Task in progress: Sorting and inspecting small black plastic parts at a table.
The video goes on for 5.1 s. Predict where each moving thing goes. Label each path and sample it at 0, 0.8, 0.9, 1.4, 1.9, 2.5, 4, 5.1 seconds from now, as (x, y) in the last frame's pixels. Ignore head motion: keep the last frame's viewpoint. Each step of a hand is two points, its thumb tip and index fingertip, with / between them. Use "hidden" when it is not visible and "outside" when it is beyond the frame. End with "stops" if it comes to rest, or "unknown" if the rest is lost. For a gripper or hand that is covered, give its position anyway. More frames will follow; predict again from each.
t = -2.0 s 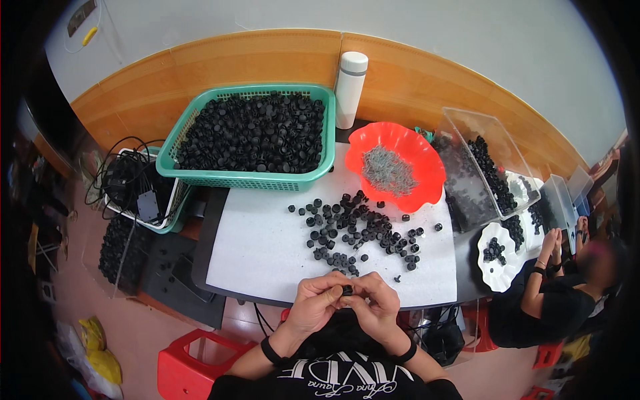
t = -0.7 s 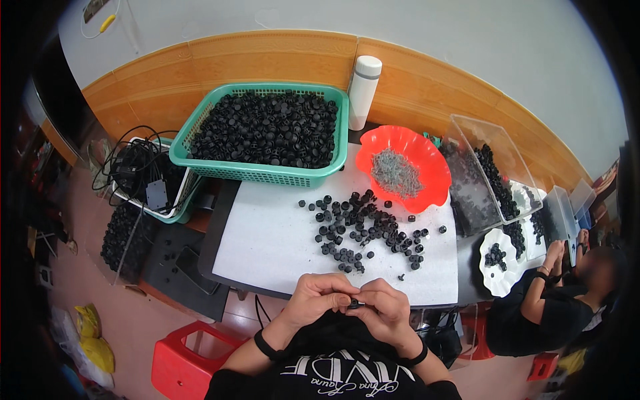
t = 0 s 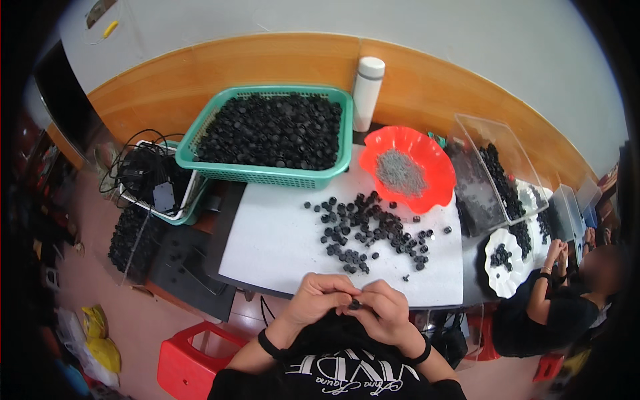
small black plastic cap: hidden hidden hidden (351, 270) (373, 289) (351, 285) hidden (353, 283)
left hand: (350, 300)/(358, 293) (314, 274)/(322, 266) (315, 274)/(323, 267) (330, 275)/(337, 266) (352, 281)/(358, 275) (346, 286)/(352, 276) (346, 286)/(350, 279) (350, 291)/(355, 278)
right hand: (349, 312)/(357, 300) (340, 221)/(336, 211) (358, 243)/(352, 235) (354, 278)/(352, 266) (370, 298)/(376, 287) (377, 296)/(377, 286) (429, 287)/(431, 281) (401, 287)/(403, 279)

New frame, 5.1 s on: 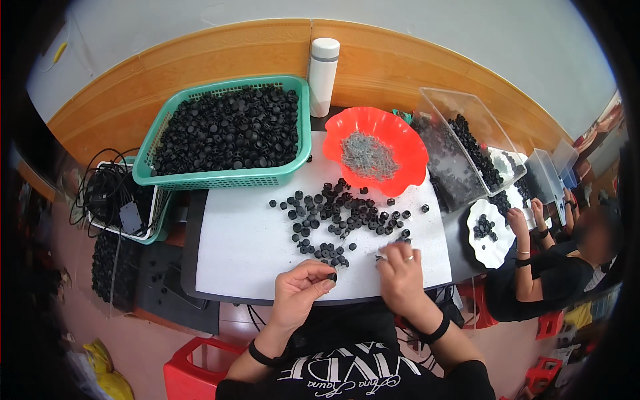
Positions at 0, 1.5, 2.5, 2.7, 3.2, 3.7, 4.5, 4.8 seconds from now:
small black plastic stem insert: (379, 259) (376, 270) (375, 269) (374, 269) (357, 272) (376, 272) (357, 284) (352, 285)
right hand: (383, 272)/(384, 264) (382, 270)/(382, 267) (375, 278)/(377, 262) (382, 277)/(385, 264) (368, 278)/(367, 272) (373, 279)/(375, 272) (357, 290)/(361, 281) (352, 286)/(356, 281)

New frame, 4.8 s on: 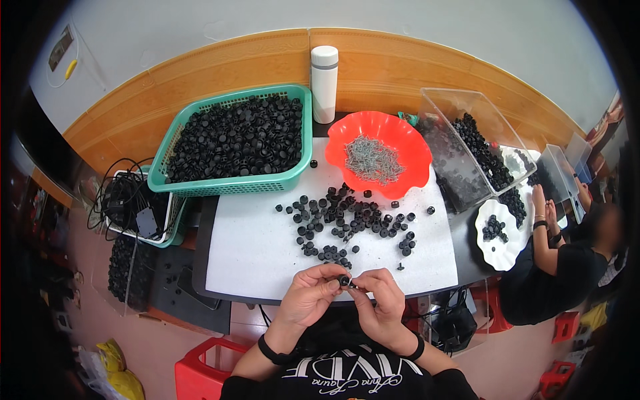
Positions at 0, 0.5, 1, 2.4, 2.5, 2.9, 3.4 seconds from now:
left hand: (334, 284)/(341, 268) (334, 286)/(341, 275) (332, 286)/(339, 272) (335, 290)/(341, 282) stops
right hand: (354, 287)/(356, 282) (351, 289)/(356, 284) (345, 292)/(352, 285) (343, 297)/(347, 295) (343, 297)/(348, 296) (342, 300)/(352, 294) (343, 298)/(352, 289)

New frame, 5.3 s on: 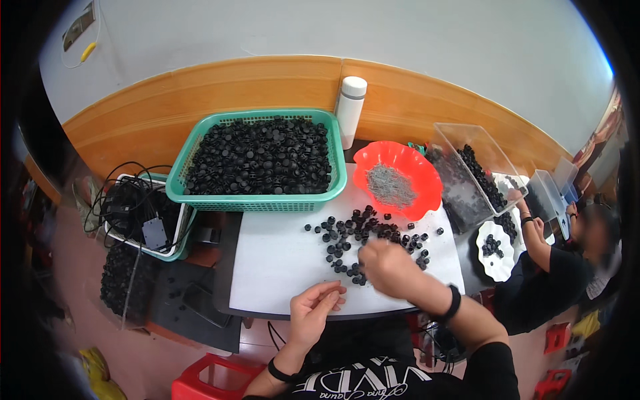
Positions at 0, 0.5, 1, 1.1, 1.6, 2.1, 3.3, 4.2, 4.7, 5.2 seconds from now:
small black plastic stem insert: hidden hidden hidden hidden hidden hidden hidden (363, 281) (395, 290) (393, 292)
left hand: (337, 294)/(341, 282) (359, 301)/(366, 289) (355, 297)/(360, 285) (355, 297)/(359, 284) (363, 298)/(367, 286) (356, 293)/(359, 282) (358, 294)/(360, 282) (355, 294)/(358, 282) stops
right hand: (368, 269)/(366, 263) (392, 289)/(390, 279) (372, 267)/(370, 264) (374, 268)/(372, 263) (403, 288)/(388, 277) (399, 287)/(387, 273) (373, 271)/(371, 268) (373, 279)/(365, 271) (391, 296)/(396, 288) (394, 296)/(396, 290)

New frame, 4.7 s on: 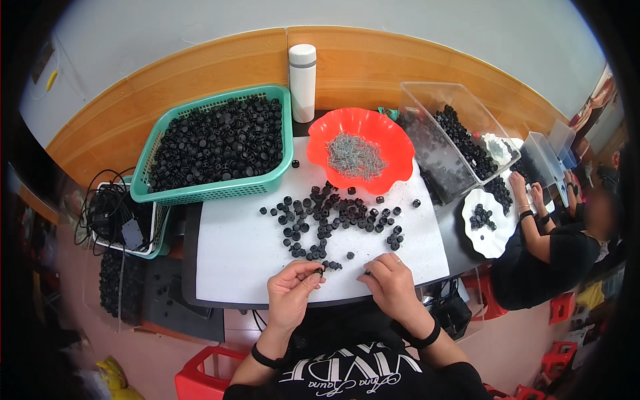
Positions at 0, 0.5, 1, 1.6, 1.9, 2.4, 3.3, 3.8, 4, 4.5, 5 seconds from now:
small black plastic cap: (319, 272) (320, 272) (338, 279) (338, 283) (338, 283) (340, 285) stops
small black plastic stem insert: (367, 273) (364, 275) (352, 282) (345, 285) hidden hidden hidden hidden hidden hidden hidden
left hand: (317, 277)/(318, 264) (316, 278)/(319, 263) (328, 282)/(336, 267) (328, 284)/(335, 271) (329, 285)/(335, 271) (331, 286)/(334, 274) (329, 288)/(335, 280) (329, 289)/(337, 280) stops
right hand: (363, 280)/(367, 271) (367, 279)/(367, 272) (352, 288)/(353, 280) (346, 290)/(350, 283) (343, 290)/(348, 284) (342, 292)/(348, 287) (338, 294)/(345, 288) (334, 295)/(345, 292) stops

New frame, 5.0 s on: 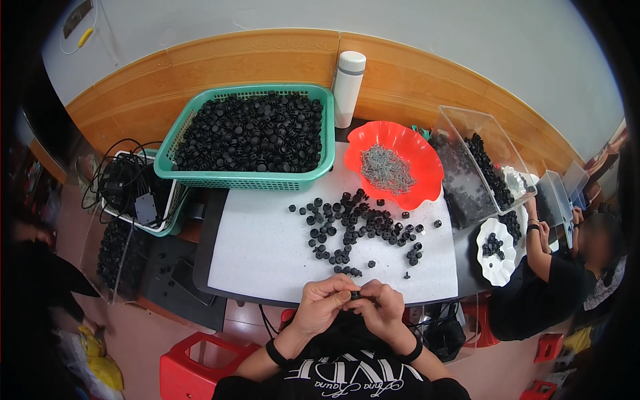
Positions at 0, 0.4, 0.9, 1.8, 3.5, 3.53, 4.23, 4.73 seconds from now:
left hand: (347, 293)/(358, 289) (347, 293)/(359, 288) (346, 290)/(357, 286) (316, 284)/(322, 269) (334, 284)/(339, 270) stops
right hand: (348, 300)/(362, 295) (347, 298)/(362, 294) (347, 295)/(361, 290) (334, 219)/(327, 211) (390, 247)/(388, 241) (387, 250)/(384, 244) (379, 239)/(383, 237) (384, 246)/(383, 241)

